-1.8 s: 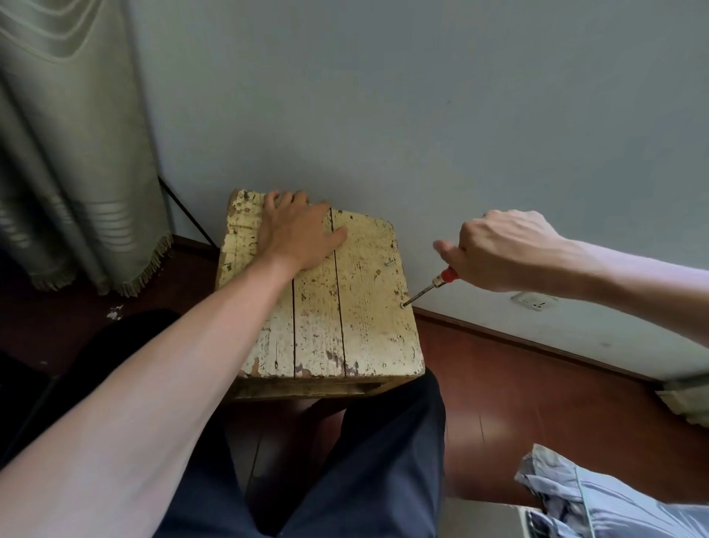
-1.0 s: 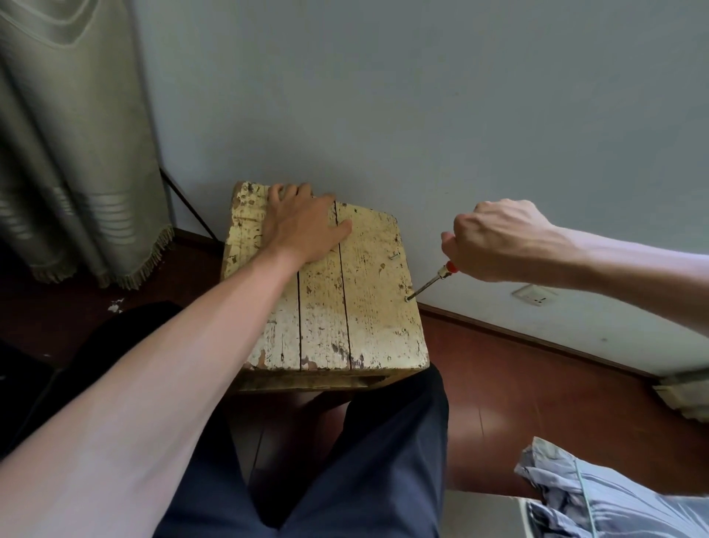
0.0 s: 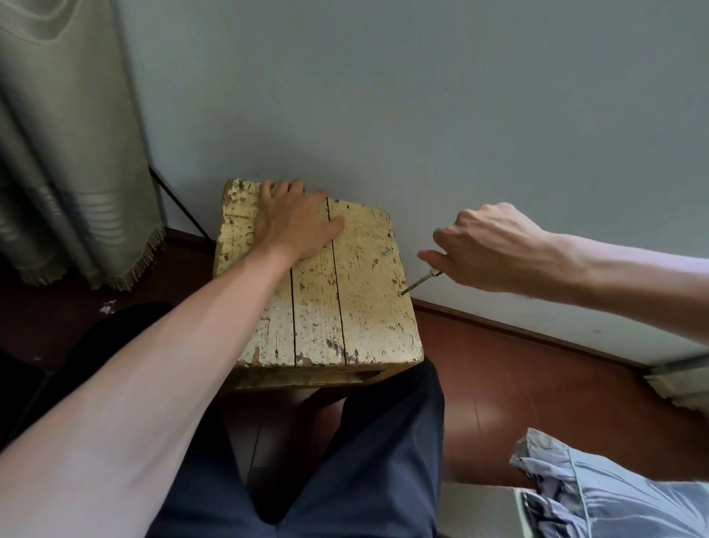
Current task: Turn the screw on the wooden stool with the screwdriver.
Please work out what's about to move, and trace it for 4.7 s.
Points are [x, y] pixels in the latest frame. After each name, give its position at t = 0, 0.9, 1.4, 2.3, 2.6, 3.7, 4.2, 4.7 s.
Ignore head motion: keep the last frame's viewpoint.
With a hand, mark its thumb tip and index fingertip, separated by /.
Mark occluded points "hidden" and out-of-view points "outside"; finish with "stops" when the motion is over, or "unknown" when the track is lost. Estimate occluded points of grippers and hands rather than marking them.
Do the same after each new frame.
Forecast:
red-handled screwdriver: [435, 272] [463, 269] [474, 250] [460, 236] [459, 235] [460, 231] [457, 230] [454, 226]
right hand: [416, 247]/[467, 252] [465, 259]/[476, 242] [500, 239]/[515, 228] [482, 223]/[500, 210] [480, 221]/[499, 208] [476, 218]/[497, 204] [468, 218]/[490, 198] [464, 216]/[488, 189]

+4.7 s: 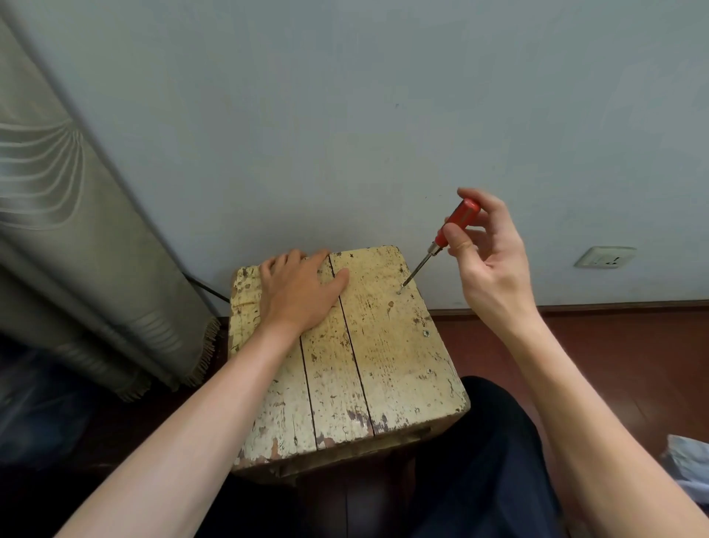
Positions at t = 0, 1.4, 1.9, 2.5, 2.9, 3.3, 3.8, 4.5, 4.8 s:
right hand: [449, 226]/[460, 190] [451, 237]/[454, 192] [453, 239]/[446, 195] [445, 240]/[448, 202] [455, 240]/[455, 195] [451, 240]/[451, 204] [450, 241]/[447, 196] [454, 242]/[454, 200] [445, 241]/[451, 209]

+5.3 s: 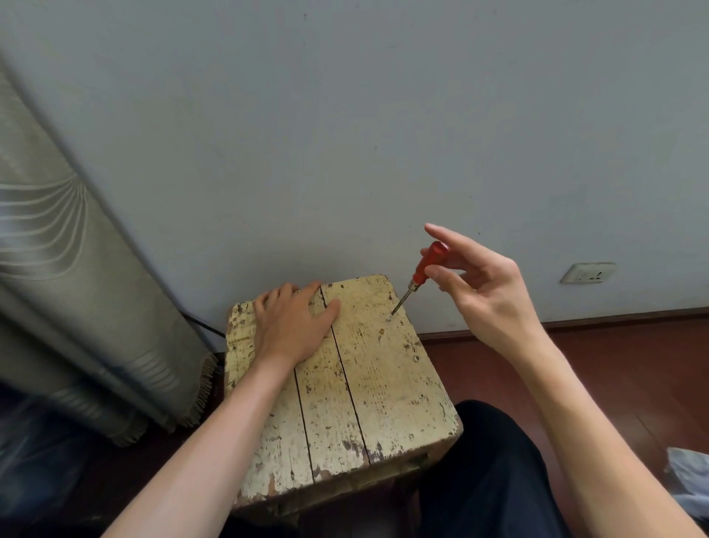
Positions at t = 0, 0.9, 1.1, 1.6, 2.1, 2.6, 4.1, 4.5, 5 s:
right hand: [429, 274]/[428, 230] [421, 274]/[420, 237] [418, 272]/[422, 239] [426, 272]/[426, 243] [432, 272]/[424, 235] [424, 268]/[428, 235] [422, 271]/[426, 241] [423, 275]/[429, 246] [432, 271]/[428, 238]

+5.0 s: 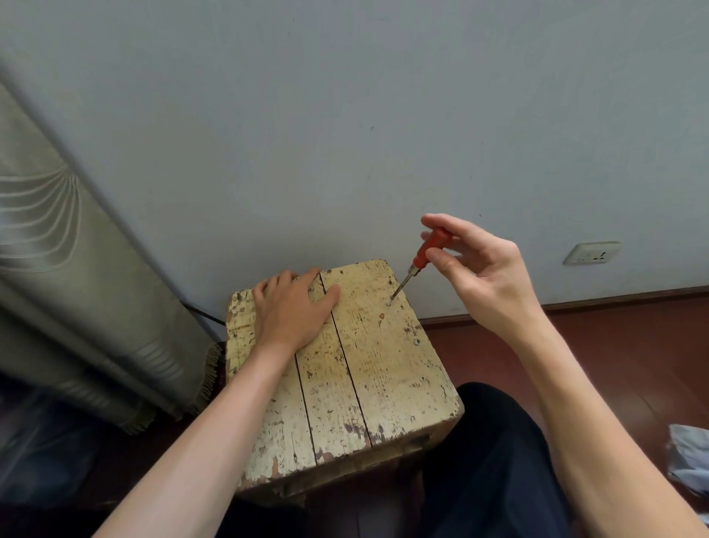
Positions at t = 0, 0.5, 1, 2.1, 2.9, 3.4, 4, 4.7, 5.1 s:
right hand: [431, 253]/[426, 218] [421, 247]/[433, 227] [427, 257]/[429, 227] [420, 249]/[429, 228] [420, 245]/[439, 229] [435, 259]/[431, 226] [432, 252]/[435, 215] [426, 249]/[430, 227] [435, 253]/[433, 218]

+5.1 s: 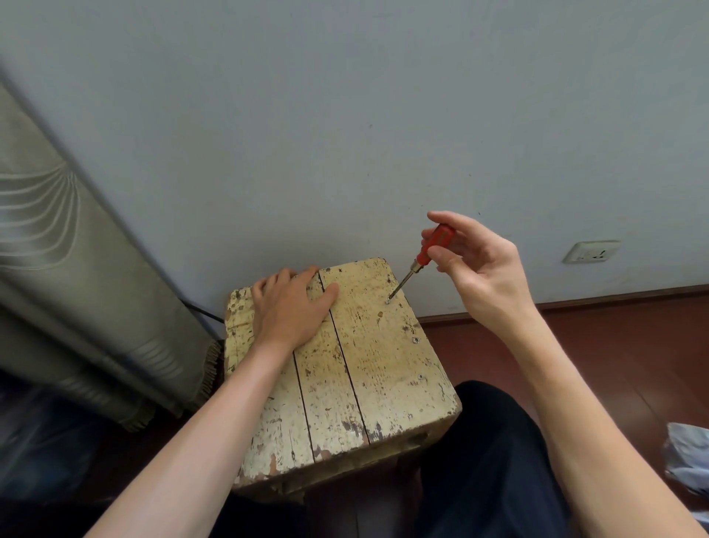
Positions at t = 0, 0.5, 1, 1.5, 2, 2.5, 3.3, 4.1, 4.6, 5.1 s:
right hand: [432, 252]/[430, 216] [426, 244]/[429, 215] [418, 237]/[435, 217] [426, 244]/[423, 218] [422, 247]/[422, 218] [412, 245]/[428, 225] [415, 249]/[423, 220] [417, 254]/[420, 220] [407, 252]/[423, 233] [424, 255]/[415, 217]

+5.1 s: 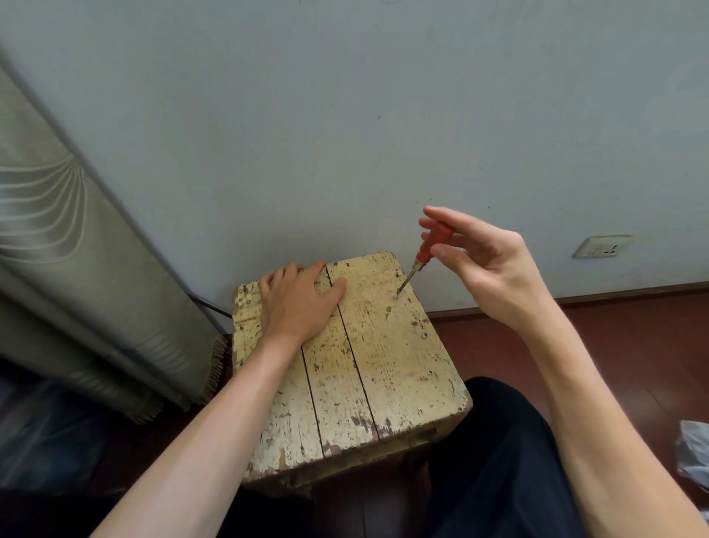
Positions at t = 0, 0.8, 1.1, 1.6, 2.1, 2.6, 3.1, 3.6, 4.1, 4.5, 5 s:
right hand: [436, 248]/[426, 210] [440, 250]/[427, 216] [427, 244]/[438, 218] [437, 250]/[428, 211] [426, 242]/[431, 217] [443, 248]/[437, 214] [431, 249]/[426, 210] [421, 243]/[435, 216] [431, 250]/[431, 219] [424, 241]/[425, 208] [437, 244]/[433, 219]

